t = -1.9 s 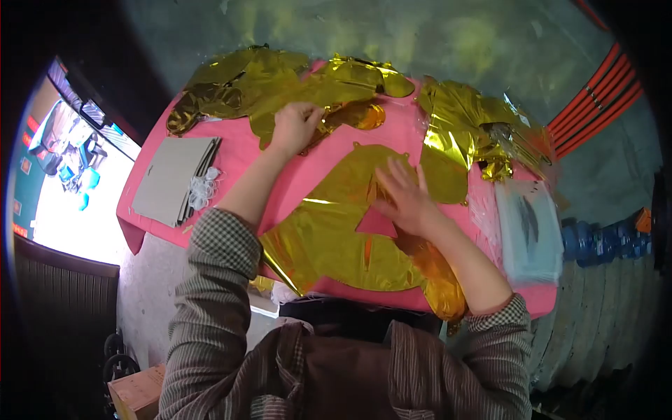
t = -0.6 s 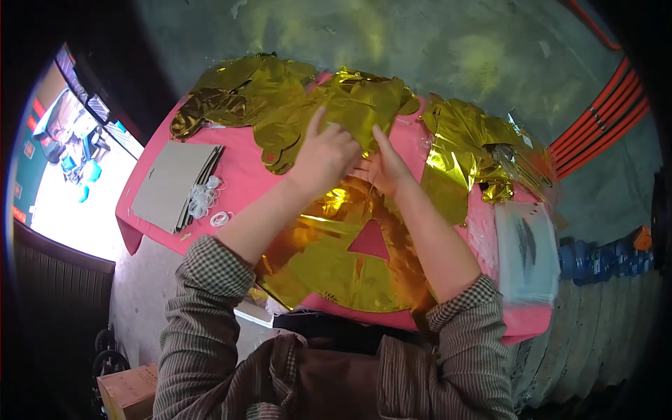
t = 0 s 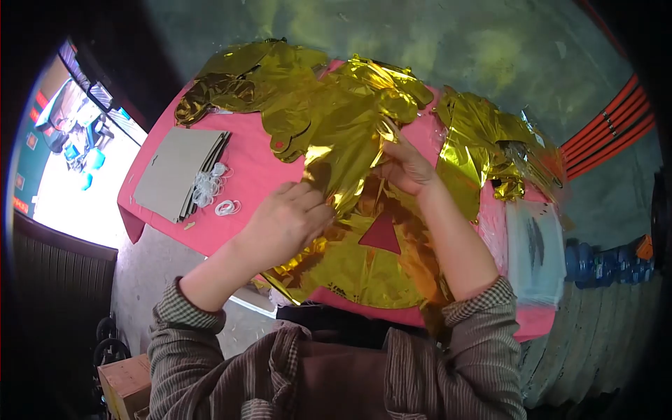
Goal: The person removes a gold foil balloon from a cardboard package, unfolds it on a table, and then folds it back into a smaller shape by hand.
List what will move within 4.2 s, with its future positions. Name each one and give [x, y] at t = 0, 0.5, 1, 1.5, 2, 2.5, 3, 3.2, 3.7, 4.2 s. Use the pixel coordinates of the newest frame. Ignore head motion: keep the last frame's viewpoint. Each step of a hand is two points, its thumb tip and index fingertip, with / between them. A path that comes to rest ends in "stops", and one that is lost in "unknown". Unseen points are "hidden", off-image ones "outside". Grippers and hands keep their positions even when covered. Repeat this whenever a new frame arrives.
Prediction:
gold foil letter balloon: [346, 147] [339, 223] [337, 227] [364, 235] [349, 231] [339, 238] [324, 264] stops
left hand: [321, 227]/[323, 220] [304, 331]/[312, 316] [335, 227]/[342, 196] [326, 262]/[328, 223] [314, 241]/[315, 206] [289, 253]/[280, 229] [229, 224]/[230, 208] [243, 221]/[242, 206] [298, 254]/[305, 232] [297, 263]/[302, 240]
right hand: [386, 131]/[376, 118] [402, 134]/[408, 124] [406, 153]/[410, 134] [463, 183]/[459, 157] [370, 227]/[375, 185] [375, 251]/[372, 205] unknown

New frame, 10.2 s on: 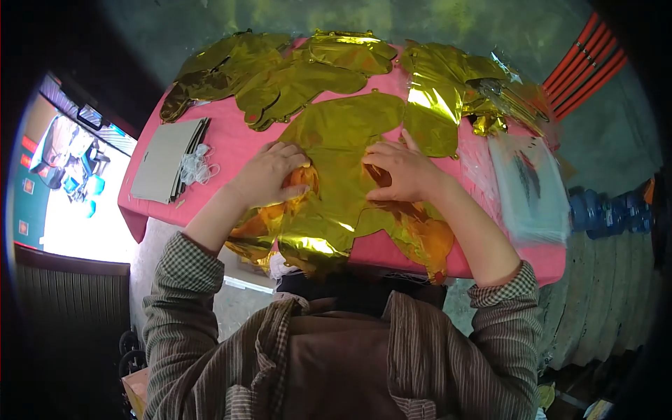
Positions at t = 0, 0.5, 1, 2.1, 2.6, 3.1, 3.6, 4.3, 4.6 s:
gold foil letter balloon: [436, 92] [436, 92] [436, 92] [440, 102] [441, 95] [443, 96] [444, 96] [446, 108] [455, 105]
left hand: [302, 189]/[303, 164] [296, 186]/[296, 164] [329, 158]/[334, 139] [437, 113]/[428, 111] [438, 114]/[430, 112] [439, 123]/[431, 125] [443, 119]/[436, 123] [433, 118]/[440, 78] [423, 130]/[445, 87]
right hand: [372, 198]/[367, 161] [372, 199]/[367, 162] [427, 163]/[428, 141] [455, 147]/[457, 137] [445, 151]/[447, 148] [449, 140]/[457, 140] [453, 126]/[461, 126] [464, 101]/[467, 108] [489, 73]/[486, 75]

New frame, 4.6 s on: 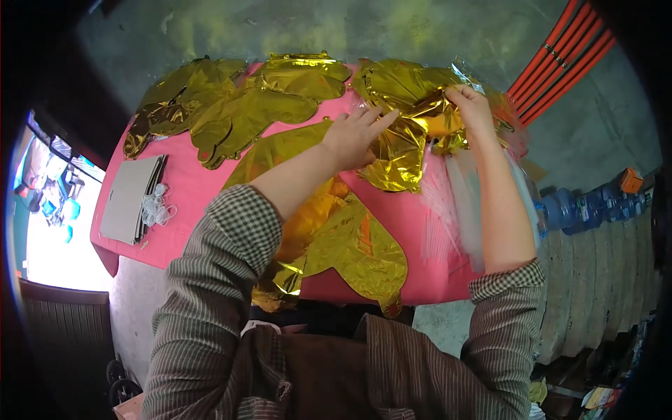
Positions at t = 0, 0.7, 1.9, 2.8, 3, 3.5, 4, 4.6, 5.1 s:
gold foil letter balloon: [410, 126] [421, 70] [476, 51] [199, 230] [212, 227] [266, 241] [264, 213] [273, 212] [281, 209]
left hand: [373, 158]/[395, 111] [395, 126]/[400, 101] [388, 102]/[416, 148] [173, 233]/[203, 192] [188, 259]/[213, 211] [237, 295]/[254, 287] [234, 268]/[232, 266] [228, 245]/[223, 231] [251, 233]/[249, 210]
right hand: [444, 90]/[442, 93] [515, 54]/[512, 52] unknown

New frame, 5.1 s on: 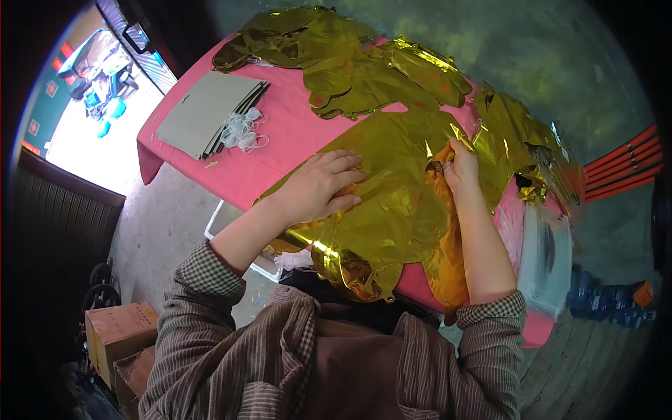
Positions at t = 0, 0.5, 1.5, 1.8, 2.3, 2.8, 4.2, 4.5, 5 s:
gold foil letter balloon: [391, 189] [389, 189] [362, 196] [362, 196] [362, 196] [362, 196] [362, 198] [362, 197] [367, 195]
left hand: [355, 200]/[361, 176] [352, 199]/[356, 177] [348, 198]/[357, 176] [343, 198]/[350, 177] [311, 232]/[318, 219] [312, 232]/[319, 217] [320, 270]/[322, 269] [321, 273]/[314, 280] [316, 269]/[318, 273]

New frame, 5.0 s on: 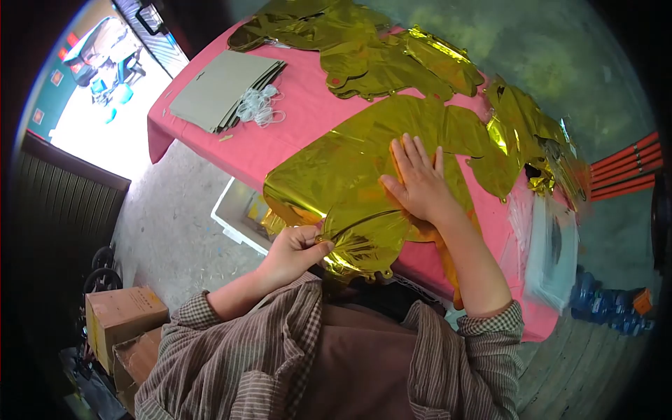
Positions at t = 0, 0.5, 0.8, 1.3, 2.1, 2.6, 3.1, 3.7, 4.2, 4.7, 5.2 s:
gold foil letter balloon: [380, 176] [379, 176] [379, 176] [379, 176] [400, 185] [382, 185] [383, 178] stops
left hand: [330, 245]/[331, 250] [329, 220]/[313, 230] [396, 150]/[405, 140] [409, 147]/[414, 131] [408, 158]/[419, 141] [396, 158]/[407, 145] [396, 142]/[410, 134] [386, 135]/[406, 127] [388, 135]/[406, 126] stops

